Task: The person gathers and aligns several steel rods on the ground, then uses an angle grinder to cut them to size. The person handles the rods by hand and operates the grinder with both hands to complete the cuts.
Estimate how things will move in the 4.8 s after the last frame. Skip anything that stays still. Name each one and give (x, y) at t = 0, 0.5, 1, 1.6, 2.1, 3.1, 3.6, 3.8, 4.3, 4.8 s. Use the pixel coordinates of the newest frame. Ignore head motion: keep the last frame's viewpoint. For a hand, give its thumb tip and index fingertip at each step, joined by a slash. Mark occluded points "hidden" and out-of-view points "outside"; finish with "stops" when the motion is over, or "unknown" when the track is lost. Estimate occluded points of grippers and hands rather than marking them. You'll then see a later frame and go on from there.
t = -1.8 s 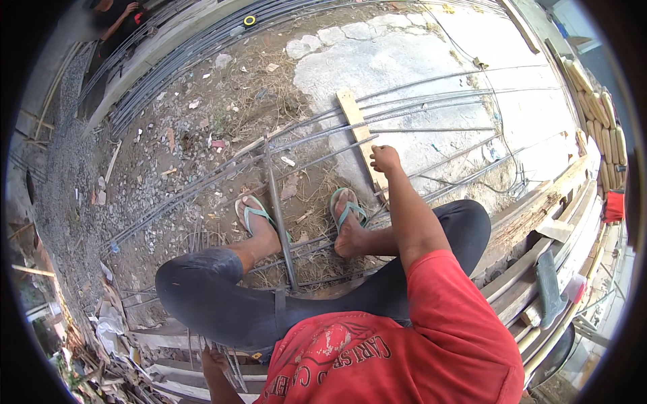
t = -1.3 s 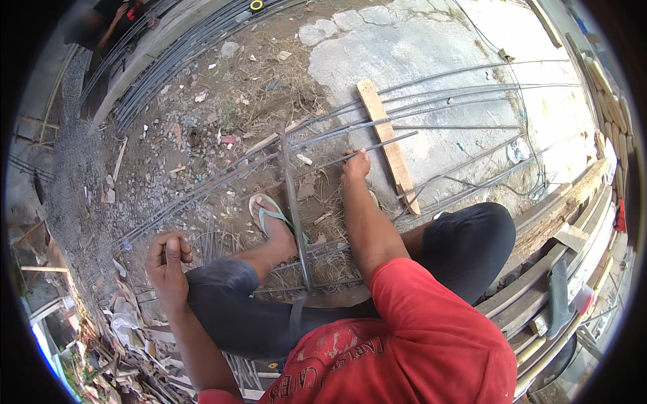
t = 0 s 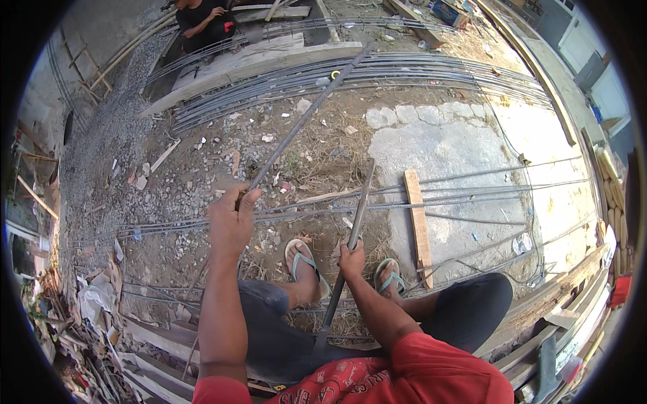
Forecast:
short steel rod: (248, 190) (179, 244) (170, 289) (144, 307) (177, 327) (225, 327) (232, 321) (234, 316) (228, 312) (192, 293)
steel rebar bending tool: (350, 247) (394, 212) (400, 230) (379, 246) (327, 265) (344, 271) stops
left hand: (258, 191)/(251, 190) (187, 239)/(187, 241) (175, 288)/(172, 286) (144, 309)/(151, 302) (178, 317)/(188, 310) (249, 307)/(240, 308) (251, 301)/(243, 305) (250, 299)/(242, 304) (239, 298)/(232, 305) (200, 301)/(196, 297)
right hand: (343, 244)/(350, 246) (397, 235)/(402, 219) (389, 252)/(397, 239) (381, 294)/(382, 277) (328, 327)/(318, 299) (362, 192)/(384, 165) (348, 147)/(340, 126) (333, 145)/(328, 131) (284, 176)/(295, 177) (484, 214)/(479, 219)

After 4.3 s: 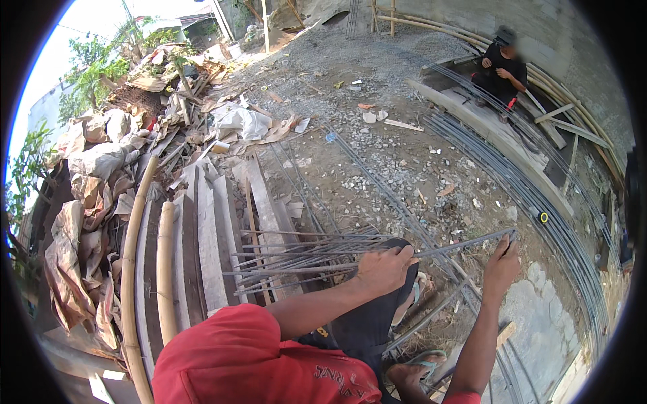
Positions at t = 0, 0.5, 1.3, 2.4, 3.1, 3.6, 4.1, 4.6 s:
short steel rod: (399, 259) (380, 219) (290, 179) hidden hidden hidden hidden hidden
short steel rod: outside outside hidden outside (535, 348) (509, 296) (463, 230) (463, 219)
steel rebar bending tool: (427, 319) (427, 319) (427, 319) (427, 319) (427, 319) (427, 319) (412, 324) (491, 313)
left hand: (413, 261)/(403, 258) (383, 231)/(372, 223) (287, 167)/(291, 171) (364, 199)/(364, 205) (520, 296)/(538, 288) (440, 257)/(432, 249) (436, 228)/(427, 221) (445, 213)/(439, 210)
right hand: (507, 239)/(506, 246) (521, 386)/(514, 388) outside (463, 403)/outside (528, 334)/(525, 339) (472, 302)/(483, 294) (401, 328)/(402, 332) (471, 323)/(465, 327)

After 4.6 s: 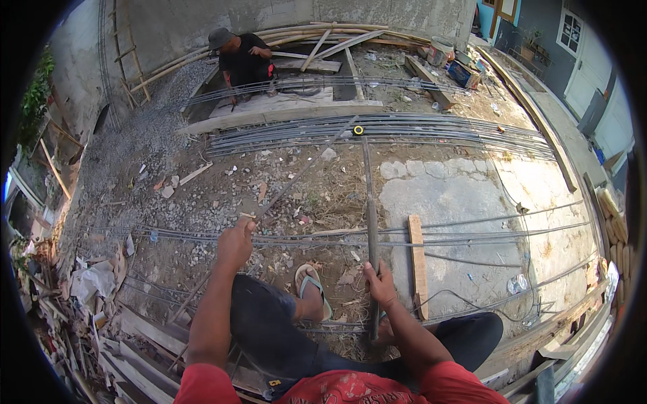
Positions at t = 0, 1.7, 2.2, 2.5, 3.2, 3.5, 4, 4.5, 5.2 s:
short steel rod: (253, 222) (225, 233) (293, 256) (212, 252) (275, 270) (303, 261) (174, 216) (215, 355) hidden
steel rebar bending tool: (372, 242) (355, 222) (334, 230) (373, 253) (376, 296) stops
left hand: (251, 224)/(247, 225) (227, 239)/(222, 244) (287, 258)/(294, 281) (211, 261)/(208, 266) (255, 280)/(243, 283) (287, 276)/(274, 277) (182, 214)/(180, 214) (206, 352)/(214, 349) (251, 265)/(250, 270)
right hand: (367, 264)/(368, 270) (352, 249)/(353, 247) (325, 257)/(322, 256) (361, 266)/(367, 269) (384, 234)/(405, 210) (382, 253)/(368, 254) (540, 302)/(535, 311) (508, 247)/(508, 248) (372, 264)/(376, 272)

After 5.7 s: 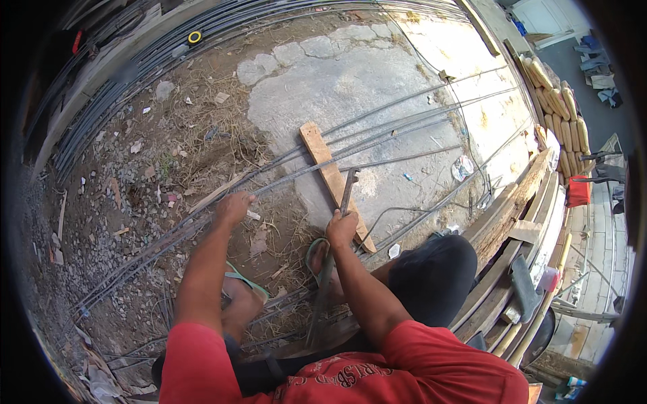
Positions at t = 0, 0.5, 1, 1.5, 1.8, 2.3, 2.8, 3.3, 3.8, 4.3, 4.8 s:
short steel rod: hidden (472, 94) (503, 158) (603, 171) (470, 183) (379, 109) (245, 181) outside outside outside hidden
steel rod: (238, 200) (157, 226) (26, 234) (209, 183) (226, 190) hidden hidden hidden hidden hidden hidden
bundle of short steel rods: (211, 402) (211, 402) (211, 402) (211, 402) (211, 402) (211, 402) (211, 402) (211, 402) outside outside (136, 398)
left hand: (253, 197)/(244, 200) (172, 225)/(154, 231) (21, 230)/(35, 234) (224, 180)/(205, 187) (238, 195)/(224, 187) (125, 322)/(120, 315) (267, 396)/(271, 387) outside/(225, 403) outside outside outside/(103, 386)
right hand: (337, 210)/(347, 213) (475, 97)/(498, 67) (512, 184)/(505, 189) (602, 184)/(606, 180) (480, 198)/(483, 195) (398, 126)/(397, 112) (256, 189)/(249, 181) outside outside outside/(181, 403) (166, 391)/(138, 386)

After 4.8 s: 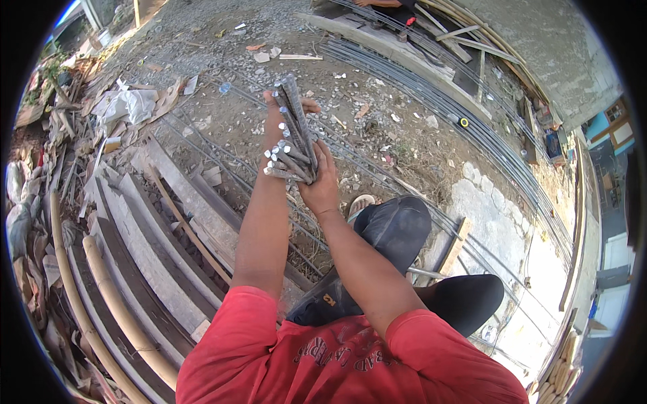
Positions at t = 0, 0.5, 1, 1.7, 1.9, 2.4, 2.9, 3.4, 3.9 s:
bundle of short steel rods: (293, 136) (355, 137) (411, 142) (452, 106) (491, 76) (483, 178) (463, 204) (463, 229) (486, 208)
short steel rod: hidden hidden hidden (445, 262) (445, 262) (445, 262) (445, 262) (445, 262) (291, 278)
left hand: (261, 91)/(310, 99) (315, 101)/(323, 106) (403, 157)/(399, 131) (497, 115)/(496, 93) (559, 135)/(562, 119) (528, 172)/(531, 151) (508, 196)/(512, 180) (358, 205)/(368, 176) (318, 226)/(316, 223)
right hand: (301, 175)/(316, 143) (312, 170)/(343, 126) (379, 145)/(391, 138) (447, 127)/(490, 111) (520, 136)/(550, 127) (504, 197)/(536, 188) (459, 210)/(482, 208) (466, 224)/(468, 223) (488, 204)/(492, 200)

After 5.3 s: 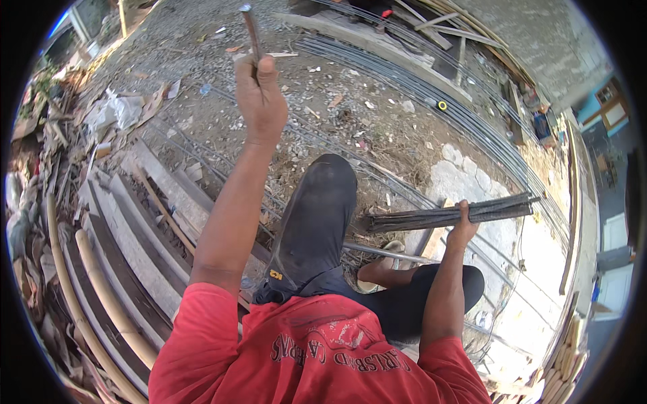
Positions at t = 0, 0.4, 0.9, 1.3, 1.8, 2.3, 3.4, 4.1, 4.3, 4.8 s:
bundle of short steel rods: (457, 214) (455, 204) (450, 177) (438, 162) (441, 168) (446, 179) (436, 169) stops
short steel rod: (258, 66) (508, 139) (462, 142) hidden hidden hidden hidden hidden hidden hidden
left hand: (270, 60)/(268, 62) (465, 115)/(460, 117) (435, 149)/(435, 155) (447, 163)/(447, 149) (438, 161)/(439, 153) (441, 160)/(436, 160) (447, 167)/(441, 157) (453, 170)/(446, 156) (445, 160)/(439, 149) (448, 162)/(443, 156)
right hand: (461, 203)/(464, 205) (440, 196)/(445, 196) (433, 173)/(444, 173) (425, 174)/(438, 162) (425, 171)/(439, 157) (429, 180)/(435, 173) (431, 177)/(436, 169) (433, 177)/(437, 174) (434, 179)/(439, 176) (434, 178)/(448, 173)

